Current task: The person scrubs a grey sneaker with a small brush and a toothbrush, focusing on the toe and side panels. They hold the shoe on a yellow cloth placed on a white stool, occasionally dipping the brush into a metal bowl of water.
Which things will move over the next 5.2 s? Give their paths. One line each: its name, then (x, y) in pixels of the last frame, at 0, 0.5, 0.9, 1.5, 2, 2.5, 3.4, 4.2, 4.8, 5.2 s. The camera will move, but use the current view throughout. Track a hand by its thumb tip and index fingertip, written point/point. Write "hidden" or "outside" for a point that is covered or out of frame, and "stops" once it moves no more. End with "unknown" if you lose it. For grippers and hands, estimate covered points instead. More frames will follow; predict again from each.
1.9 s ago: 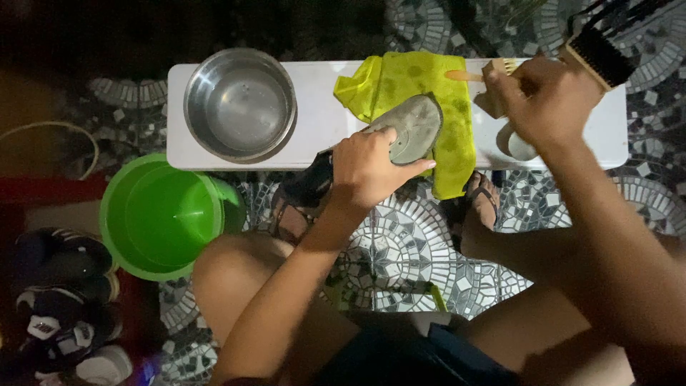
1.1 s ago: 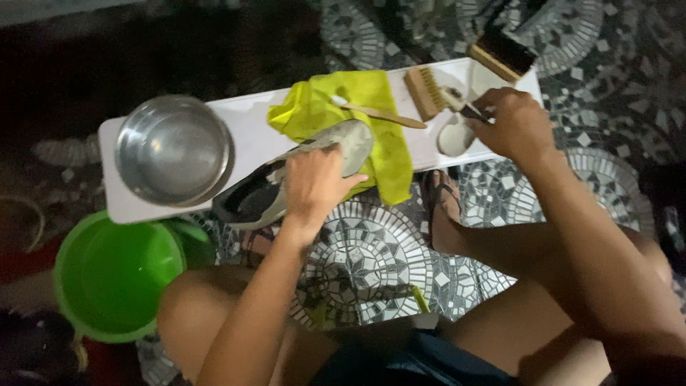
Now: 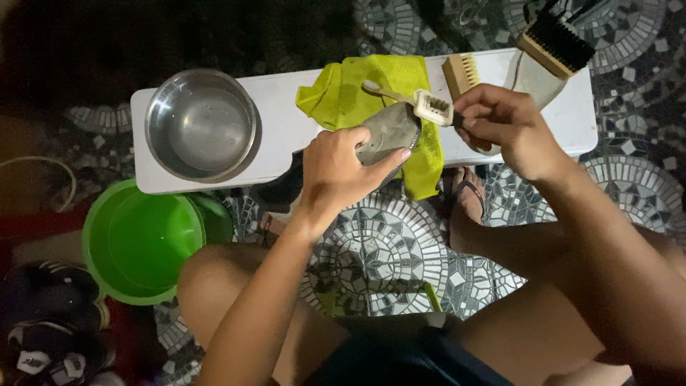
grey sneaker: (343, 157) (342, 155) (341, 157) (344, 159) (342, 159) (322, 162) stops
small white brush with black handle: (456, 118) (440, 113) (429, 117) (427, 116) (427, 121) (431, 112) (408, 134) (438, 123) (426, 136) (415, 143)
left hand: (406, 153)/(353, 163) (392, 137)/(357, 154) (393, 137)/(366, 150) (390, 156)/(370, 140) (389, 160)/(366, 154) (378, 155)/(360, 143) (380, 168)/(364, 153) (390, 154)/(363, 154) (390, 152)/(361, 162) (386, 149)/(362, 159)
right hand: (464, 121)/(455, 115) (445, 95)/(443, 121) (412, 127)/(433, 112) (415, 132)/(422, 109) (415, 140)/(422, 120) (419, 127)/(424, 105) (396, 167)/(410, 130) (432, 139)/(446, 115) (427, 131)/(424, 143) (419, 139)/(417, 144)

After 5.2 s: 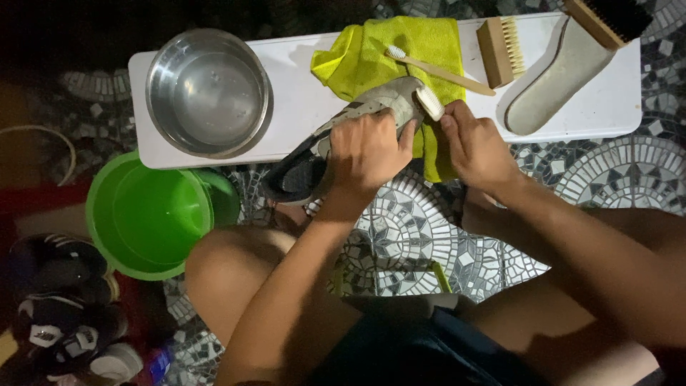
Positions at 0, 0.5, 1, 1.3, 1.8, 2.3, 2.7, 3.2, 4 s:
small white brush with black handle: (443, 119) (435, 124) (453, 111) (461, 119) (455, 123) (465, 114) (459, 118) (449, 122) (451, 118)
left hand: (413, 126)/(385, 136) (416, 123)/(384, 138) (408, 131)/(385, 137) (411, 150)/(392, 114) (406, 146)/(391, 133) (408, 137)/(392, 135) (404, 136)/(395, 134) (402, 145)/(405, 121) (396, 145)/(397, 138)
right hand: (449, 115)/(444, 120) (434, 129)/(445, 125) (454, 107)/(453, 111) (447, 142)/(479, 120) (434, 156)/(461, 118) (439, 141)/(470, 112) (435, 143)/(464, 119) (427, 146)/(461, 115) (430, 141)/(464, 112)

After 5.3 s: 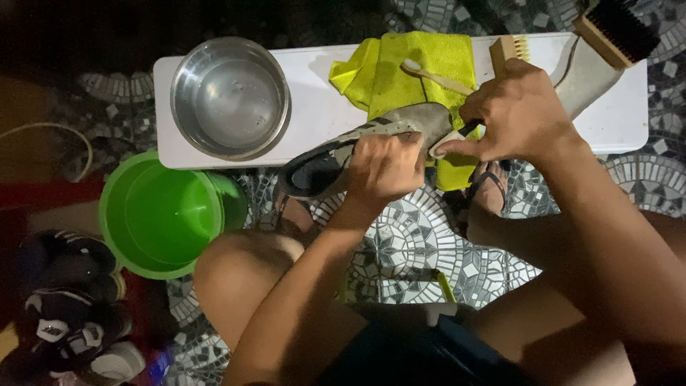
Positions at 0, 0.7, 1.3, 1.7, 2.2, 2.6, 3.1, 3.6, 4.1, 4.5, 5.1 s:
grey sneaker: (364, 148) (364, 149) (364, 148) (363, 148) (362, 148) (362, 147) (362, 146) (362, 146) (380, 133) stops
small white brush with black handle: (463, 131) (469, 130) (470, 130) (496, 126) (462, 129) (461, 132) (461, 131) (491, 122) (514, 77) (478, 91) (466, 98)
left hand: (417, 149)/(408, 156) (416, 155)/(412, 148) (419, 152)/(417, 138) (424, 151)/(411, 143) (420, 160)/(409, 143) (411, 160)/(410, 139) (415, 158)/(411, 139) (438, 160)/(410, 127) (445, 131)/(389, 140) (450, 121)/(402, 135) (447, 115)/(398, 135)
right hand: (441, 154)/(471, 120) (445, 152)/(479, 123) (449, 152)/(476, 121) (474, 149)/(504, 121) (450, 158)/(481, 127) (444, 157)/(459, 131) (441, 154)/(460, 132) (477, 155)/(495, 121) (501, 76)/(517, 104) (478, 91)/(472, 88) (464, 98)/(468, 95)

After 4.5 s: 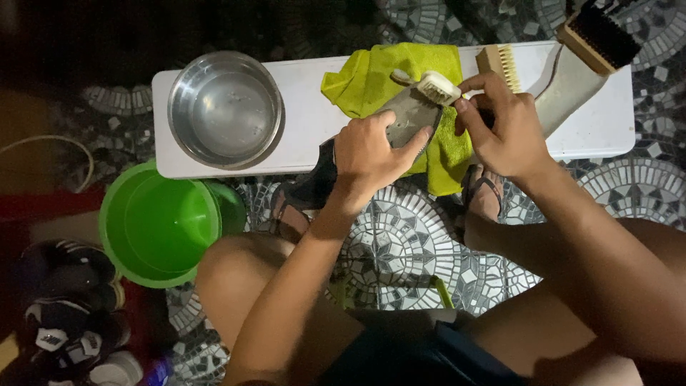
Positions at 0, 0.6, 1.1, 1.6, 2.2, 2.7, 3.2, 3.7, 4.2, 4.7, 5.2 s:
small white brush with black handle: (462, 100) (451, 107) (445, 109) (448, 108) (451, 99) (440, 103) (457, 110) (439, 108) (447, 119) (454, 109) (458, 102)
left hand: (434, 129)/(390, 143) (431, 124)/(386, 143) (428, 124)/(386, 145) (422, 122)/(377, 141) (421, 127)/(379, 144) (425, 127)/(383, 146) (422, 130)/(388, 142) stops
right hand: (461, 100)/(456, 98) (448, 107)/(453, 104) (443, 109)/(447, 116) (442, 114)/(448, 116) (445, 101)/(452, 105) (436, 107)/(442, 106) (450, 113)/(464, 112) (431, 114)/(443, 108) (439, 126)/(457, 114) (449, 119)/(464, 105) (450, 110)/(468, 100)

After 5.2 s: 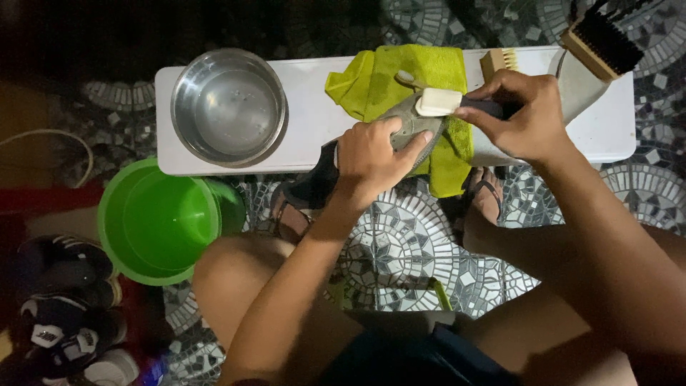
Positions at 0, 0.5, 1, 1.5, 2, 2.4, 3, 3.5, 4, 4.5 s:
small white brush with black handle: (463, 104) (454, 118) (465, 108) (457, 119) (463, 104) (463, 112) (465, 100) (565, 41) (542, 93) (458, 130)
right hand: (455, 111)/(473, 102) (450, 128)/(461, 117) (458, 117)/(474, 105) (452, 129)/(463, 116) (456, 113)/(478, 103) (454, 124)/(470, 109) (458, 109)/(476, 96) (549, 41)/(571, 37) (537, 99)/(550, 88) (450, 136)/(464, 120)

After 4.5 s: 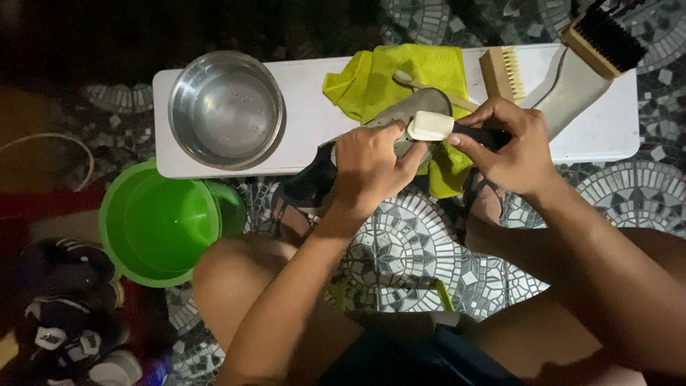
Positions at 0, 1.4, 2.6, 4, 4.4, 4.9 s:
bamboo toothbrush: (446, 98) (446, 98) (446, 98) (451, 104) (451, 113) (449, 118)
small white brush with black handle: (456, 130) (459, 114) (530, 118) hidden hidden (547, 122)
left hand: (424, 137)/(391, 151) (412, 136)/(384, 147) (411, 142)/(382, 152) (406, 126)/(377, 149) (409, 128)/(387, 143) (407, 128)/(387, 141)
right hand: (448, 136)/(462, 120) (451, 125)/(468, 109) (528, 127)/(547, 111) (497, 94)/(496, 104) (476, 107)/(492, 108) (467, 109)/(489, 114)

